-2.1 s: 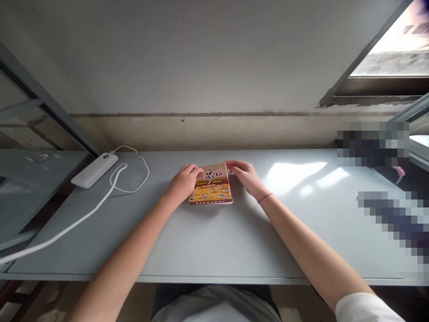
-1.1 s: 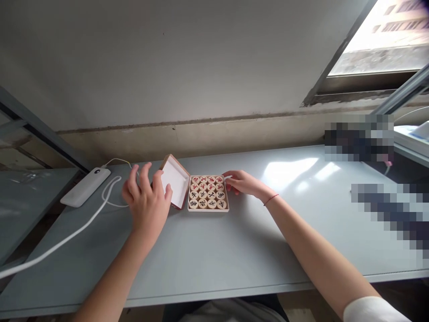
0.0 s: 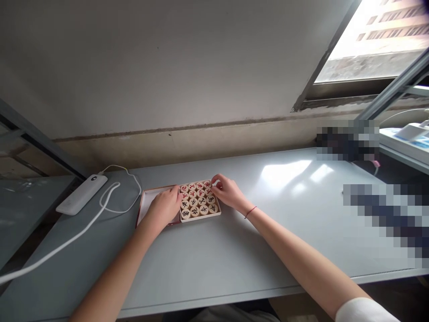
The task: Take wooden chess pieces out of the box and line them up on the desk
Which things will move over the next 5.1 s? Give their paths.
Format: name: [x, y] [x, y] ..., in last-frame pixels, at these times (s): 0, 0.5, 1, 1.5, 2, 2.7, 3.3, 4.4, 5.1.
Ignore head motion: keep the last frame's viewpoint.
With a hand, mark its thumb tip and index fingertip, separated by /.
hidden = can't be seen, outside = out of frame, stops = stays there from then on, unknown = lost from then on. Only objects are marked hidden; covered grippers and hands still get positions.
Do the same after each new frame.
left hand: [178, 194]/[181, 192] [185, 187]/[182, 188] [198, 190]/[195, 191] [180, 187]/[181, 188] [182, 188]/[184, 187] [180, 186]/[183, 188] [184, 182]/[184, 182] [183, 187]/[188, 188] [184, 188]/[187, 188]
right hand: [213, 188]/[211, 186] [213, 187]/[213, 187] [200, 197]/[194, 191] [220, 179]/[219, 179] [211, 183]/[209, 181] [210, 183]/[208, 179] [207, 186]/[207, 179] [221, 179]/[218, 172] [222, 180]/[220, 178]

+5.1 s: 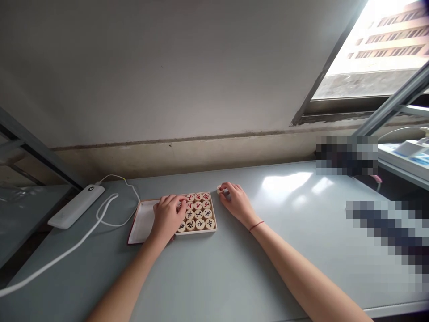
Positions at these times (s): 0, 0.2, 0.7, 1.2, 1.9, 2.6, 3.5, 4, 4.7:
left hand: [183, 202]/[186, 203] [183, 201]/[186, 201] [189, 197]/[193, 195] [187, 199]/[189, 195] [178, 198]/[185, 194] [177, 200]/[181, 195] [177, 200]/[180, 195] [177, 200]/[181, 195] [188, 197]/[187, 203]
right hand: [223, 194]/[220, 192] [224, 194]/[220, 191] [224, 195]/[220, 192] [224, 194]/[221, 186] [230, 189]/[228, 182] [224, 194]/[225, 188] [222, 194]/[222, 187] [221, 192]/[220, 185] [222, 194]/[216, 191]

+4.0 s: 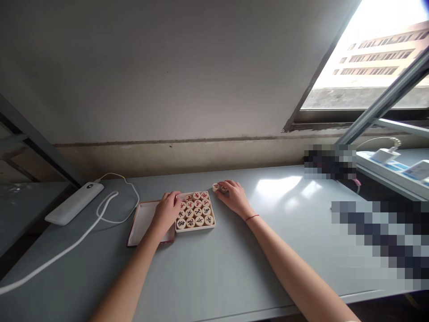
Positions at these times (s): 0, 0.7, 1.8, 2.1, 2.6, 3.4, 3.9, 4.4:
left hand: [177, 198]/[180, 194] [188, 196]/[185, 202] [188, 199]/[189, 200] [187, 197]/[191, 197] [189, 193]/[194, 190] [192, 195]/[195, 191] [190, 196]/[194, 195] [188, 196]/[192, 196]
right hand: [218, 192]/[218, 186] [220, 193]/[214, 191] [212, 201]/[205, 196] [212, 201]/[206, 196] [209, 200]/[206, 192] [227, 189]/[225, 185] [225, 192]/[223, 186] [227, 192]/[222, 187]

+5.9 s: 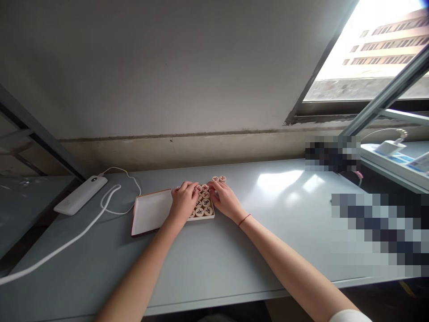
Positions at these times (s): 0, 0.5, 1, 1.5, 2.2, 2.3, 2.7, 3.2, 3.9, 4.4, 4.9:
round wooden chess piece: hidden [204, 187] [229, 176] [229, 182] hidden hidden hidden [229, 182] stops
left hand: [196, 191]/[200, 185] [197, 190]/[201, 185] [192, 191]/[195, 186] [192, 192]/[195, 191] [197, 191]/[201, 194] [198, 192]/[200, 196] [195, 190]/[200, 191] [204, 192]/[203, 190] [195, 190]/[197, 190] [195, 193]/[198, 192] [196, 193]/[199, 194]
right hand: [213, 192]/[205, 188] [207, 195]/[201, 185] [226, 179]/[226, 171] [229, 183]/[227, 178] [222, 182]/[217, 181] [221, 183]/[216, 181] [219, 186]/[213, 183] [206, 196]/[199, 190] [231, 182]/[228, 178] [230, 182]/[226, 179] [224, 182]/[222, 174]

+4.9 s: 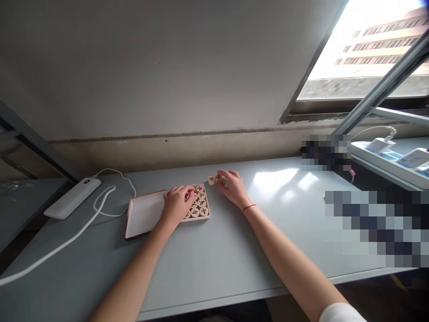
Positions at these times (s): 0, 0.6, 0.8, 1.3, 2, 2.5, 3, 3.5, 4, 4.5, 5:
left hand: [191, 192]/[195, 193] [191, 193]/[194, 194] [191, 193]/[194, 195] [183, 192]/[190, 190] [177, 181]/[178, 183] [172, 180]/[177, 184] [179, 184]/[182, 188] [186, 191]/[191, 190] stops
right hand: [220, 180]/[217, 173] [226, 181]/[223, 175] [226, 180]/[224, 174] [219, 179]/[219, 176] [218, 178]/[215, 176] [169, 306]/[153, 288] [172, 275]/[178, 270] [227, 171]/[224, 170] [225, 178]/[225, 177] [226, 181]/[225, 176] [234, 177]/[232, 175]

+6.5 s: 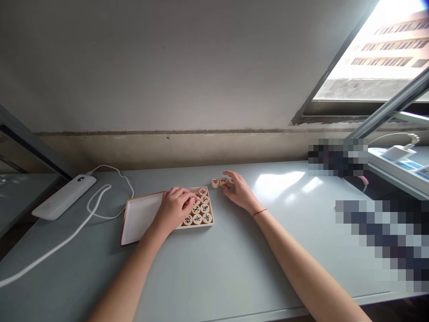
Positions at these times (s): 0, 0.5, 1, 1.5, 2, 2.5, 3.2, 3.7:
round wooden chess piece: hidden hidden hidden hidden [207, 190] [238, 181] stops
left hand: [191, 197]/[195, 198] [191, 198]/[196, 197] [194, 196]/[197, 194] [203, 190]/[202, 192] [206, 192]/[206, 190] [218, 188]/[215, 177] [194, 190]/[193, 197] [201, 190]/[200, 193]
right hand: [225, 186]/[222, 174] [231, 185]/[227, 174] [225, 184]/[221, 178] [214, 194]/[210, 190] [210, 197]/[204, 190] [239, 185]/[237, 183] [215, 195]/[210, 192] [215, 195]/[210, 194]

